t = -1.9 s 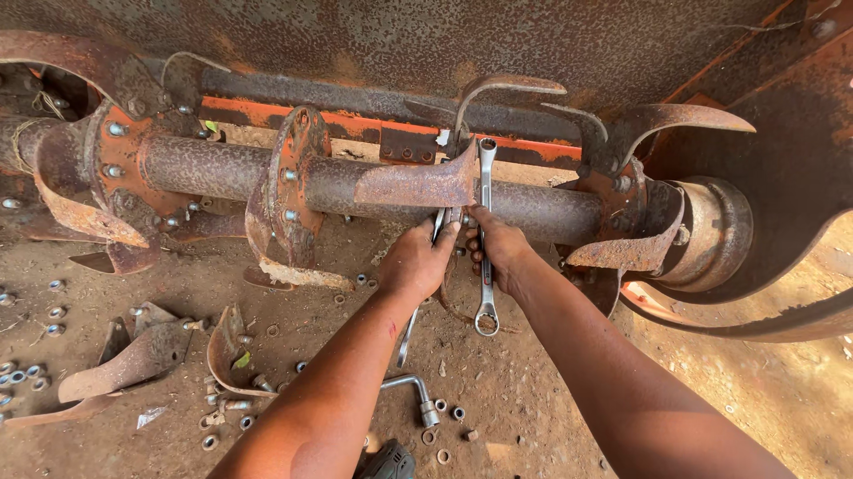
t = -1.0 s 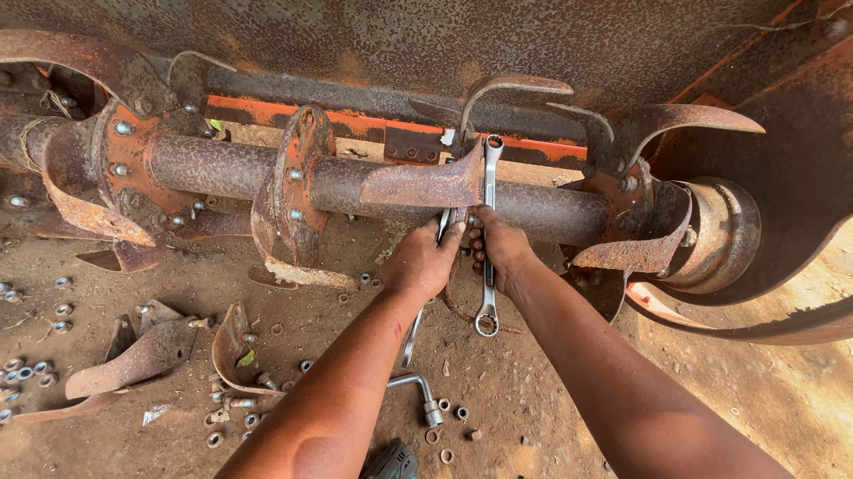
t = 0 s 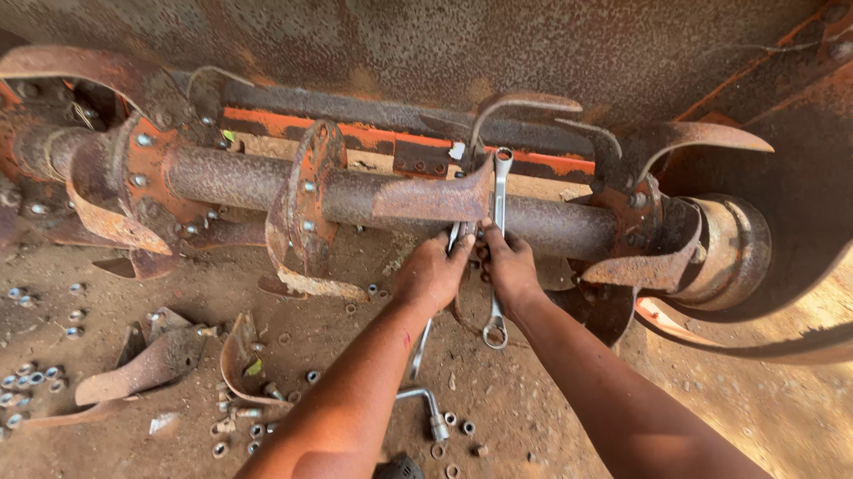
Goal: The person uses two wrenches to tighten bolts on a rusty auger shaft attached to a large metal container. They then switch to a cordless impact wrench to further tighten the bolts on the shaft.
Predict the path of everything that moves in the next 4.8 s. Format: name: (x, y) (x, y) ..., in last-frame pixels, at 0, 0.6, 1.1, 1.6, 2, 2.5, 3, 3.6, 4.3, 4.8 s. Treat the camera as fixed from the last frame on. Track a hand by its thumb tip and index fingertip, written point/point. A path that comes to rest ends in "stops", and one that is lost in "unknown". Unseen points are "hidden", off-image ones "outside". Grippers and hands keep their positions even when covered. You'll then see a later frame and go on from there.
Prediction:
silver double ring wrench: (498, 247) (525, 237) (510, 301) (491, 297) (497, 302) (491, 300) (503, 296) (499, 303) (510, 311) (561, 402)
silver open-end wrench: (433, 306) (428, 309) (431, 309) (429, 315) (426, 311) (423, 312) (424, 312) (425, 310) (423, 311) (413, 286)
left hand: (468, 242)/(461, 247) (467, 240)/(457, 246) (464, 243)/(454, 246) (468, 242)/(453, 257) (467, 239)/(450, 254) (465, 240)/(457, 246) (465, 242)/(455, 252) (466, 243)/(456, 253) (465, 241)/(450, 253) (445, 229)/(432, 249)
right hand: (489, 222)/(483, 239) (510, 200)/(507, 201) (493, 224)/(488, 255) (489, 239)/(486, 242) (483, 235)/(479, 253) (483, 235)/(477, 246) (481, 231)/(479, 238) (492, 230)/(483, 248) (493, 245)/(485, 258) (517, 344)/(514, 358)

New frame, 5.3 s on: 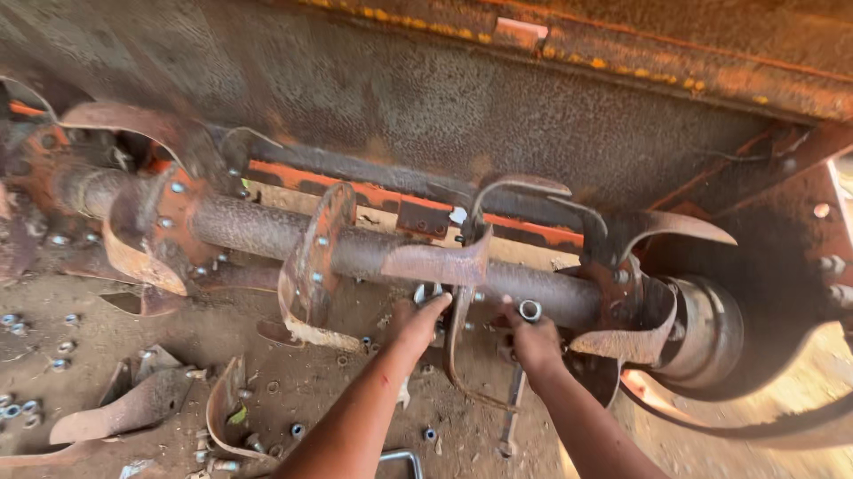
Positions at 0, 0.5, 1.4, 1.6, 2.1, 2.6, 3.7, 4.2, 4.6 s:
silver double ring wrench: (518, 379) (496, 368) (486, 361) (520, 367) (503, 370) (490, 362) (556, 420) (599, 434) (557, 429)
silver open-end wrench: (416, 339) (414, 343) (421, 313) (414, 312) (379, 340) (335, 449) (438, 474) (383, 411) (329, 408)
rusty auger shaft with blades: (363, 253) (363, 253) (363, 253) (363, 253) (363, 253) (363, 253) (337, 280) (331, 278) (311, 248)
left hand: (445, 299)/(440, 309) (447, 299)/(440, 311) (443, 287)/(430, 312) (437, 280)/(422, 299) (398, 277)/(392, 290) (419, 424)/(406, 425) (447, 277)/(427, 247) (436, 286)/(431, 267) (423, 337)/(416, 317)
right hand: (506, 304)/(501, 318) (470, 303)/(468, 316) (483, 298)/(479, 294) (500, 301)/(501, 304) (490, 304)/(489, 312) (466, 350)/(471, 341) (504, 377)/(498, 382) (521, 375)/(521, 379) (494, 382)/(498, 384)

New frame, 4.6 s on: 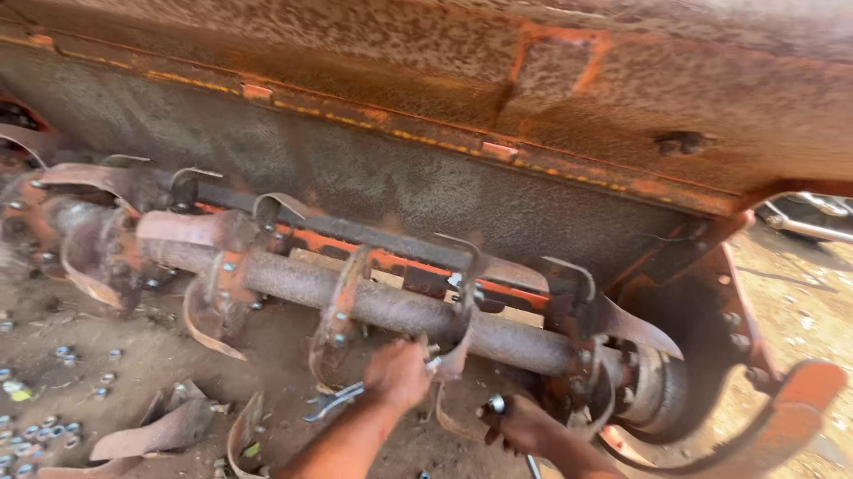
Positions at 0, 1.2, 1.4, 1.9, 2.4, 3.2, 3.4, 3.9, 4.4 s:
silver double ring wrench: (522, 450) outside outside outside outside stops
silver open-end wrench: (367, 386) (379, 395) (371, 416) (326, 459) (339, 475) outside stops
teal cordless impact wrench: outside outside outside outside outside (437, 416) (444, 353) (416, 338) (393, 335)
rusty auger shaft with blades: (349, 298) (369, 297) stops
left hand: (422, 371)/(418, 356) (419, 387)/(406, 386) (413, 408)/(399, 402) (403, 468)/(386, 464) (415, 478)/(394, 469) (405, 295)/(419, 308) (415, 286)/(425, 314) (389, 296)/(422, 314) (417, 336)/(378, 317)
right hand: (476, 414)/(480, 421) (471, 449)/(492, 465) (472, 473)/(470, 460) outside outside (425, 414)/(430, 384) (447, 303)/(420, 327) (419, 291)/(436, 326) (425, 293)/(429, 302)

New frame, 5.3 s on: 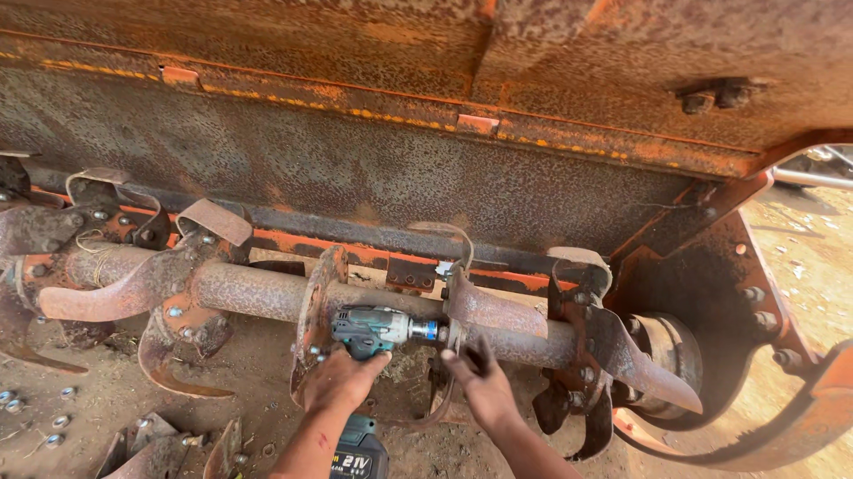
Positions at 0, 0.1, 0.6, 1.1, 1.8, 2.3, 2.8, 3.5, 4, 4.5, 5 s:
silver double ring wrench: outside outside outside outside outside outside outside outside outside outside (491, 449)
teal cordless impact wrench: (365, 366) (368, 366) (382, 368) (380, 366) (375, 369) (384, 360) (385, 364) (386, 358) (386, 362) (382, 357) (387, 369)
left hand: (388, 358)/(359, 362) (392, 361)/(364, 372) (406, 366)/(369, 373) (404, 362)/(366, 365) (410, 360)/(368, 342) (411, 361)/(360, 357) (409, 358)/(375, 359) (410, 358)/(366, 349) (409, 361)/(365, 351) (408, 354)/(366, 346) (410, 361)/(379, 364)
right hand: (451, 354)/(487, 337) (439, 358)/(472, 333) (448, 370)/(467, 338) (454, 369)/(470, 337) (446, 356)/(460, 341) outside outside outside outside outside (500, 453)/(508, 430)

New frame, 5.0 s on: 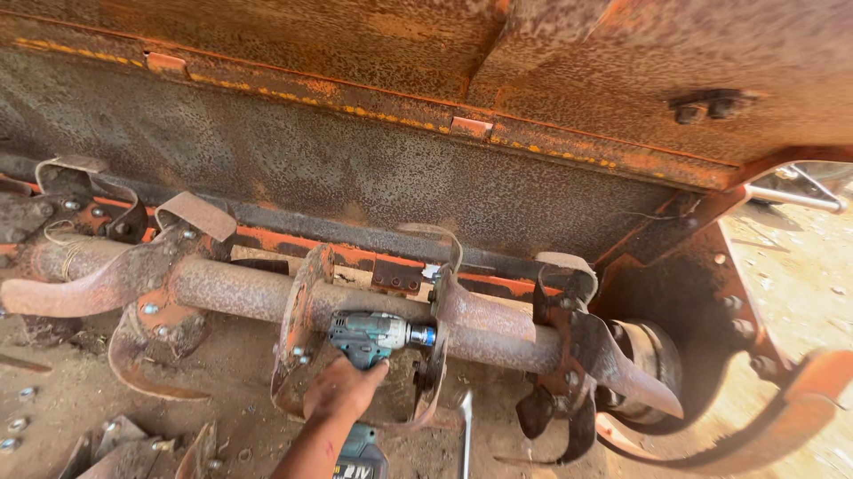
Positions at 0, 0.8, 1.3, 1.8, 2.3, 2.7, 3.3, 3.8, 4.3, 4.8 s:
silver double ring wrench: (465, 446) (487, 397) (474, 413) (458, 417) (456, 453) (455, 465) outside (451, 404) (475, 391) (473, 412)
right hand: (473, 449)/(480, 427) (491, 416)/(494, 419) (486, 478)/(486, 421) (456, 465)/(466, 414) (456, 464)/(447, 464) (481, 469)/outside outside/(403, 470) (463, 401)/(450, 381) (476, 410)/(478, 378) (466, 413)/(470, 385)

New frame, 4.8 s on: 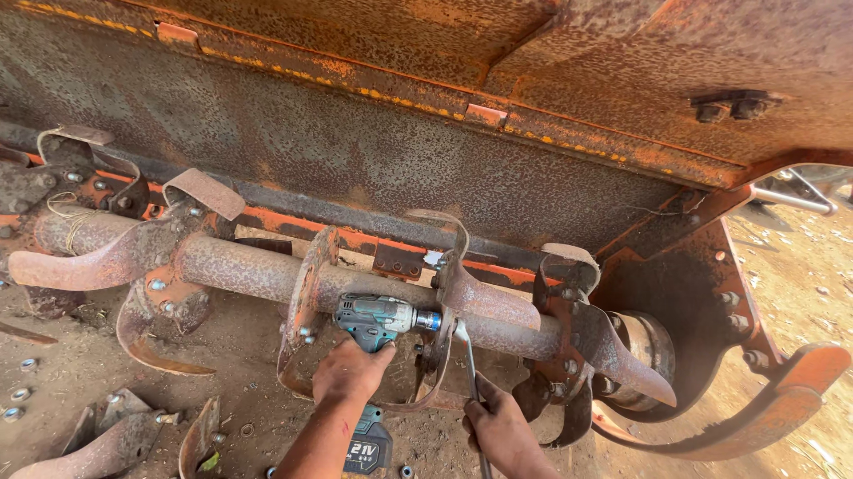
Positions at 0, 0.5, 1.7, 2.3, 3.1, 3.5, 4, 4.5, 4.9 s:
silver double ring wrench: (477, 403) (468, 404) (466, 396) (469, 404) (464, 391) (464, 393) (462, 398) (467, 404) (461, 414)
teal cordless impact wrench: (371, 353) (367, 356) (365, 352) (365, 360) (362, 350) (360, 354) (354, 352) (335, 393) outside
left hand: (395, 350)/(363, 357) (392, 352)/(359, 356) (391, 344)/(363, 361) (390, 344)/(356, 345) (390, 346)/(351, 352) (382, 346)/(356, 356) (376, 347)/(345, 349) (358, 369)/(343, 370) (331, 478)/(311, 464)
right hand: (470, 403)/(474, 374) (461, 393)/(472, 366) (457, 394)/(461, 364) (456, 396)/(462, 369) (454, 390)/(462, 364) (450, 389)/(458, 365) (453, 392)/(456, 369) (454, 376)/(449, 374) (451, 369)/(445, 375)

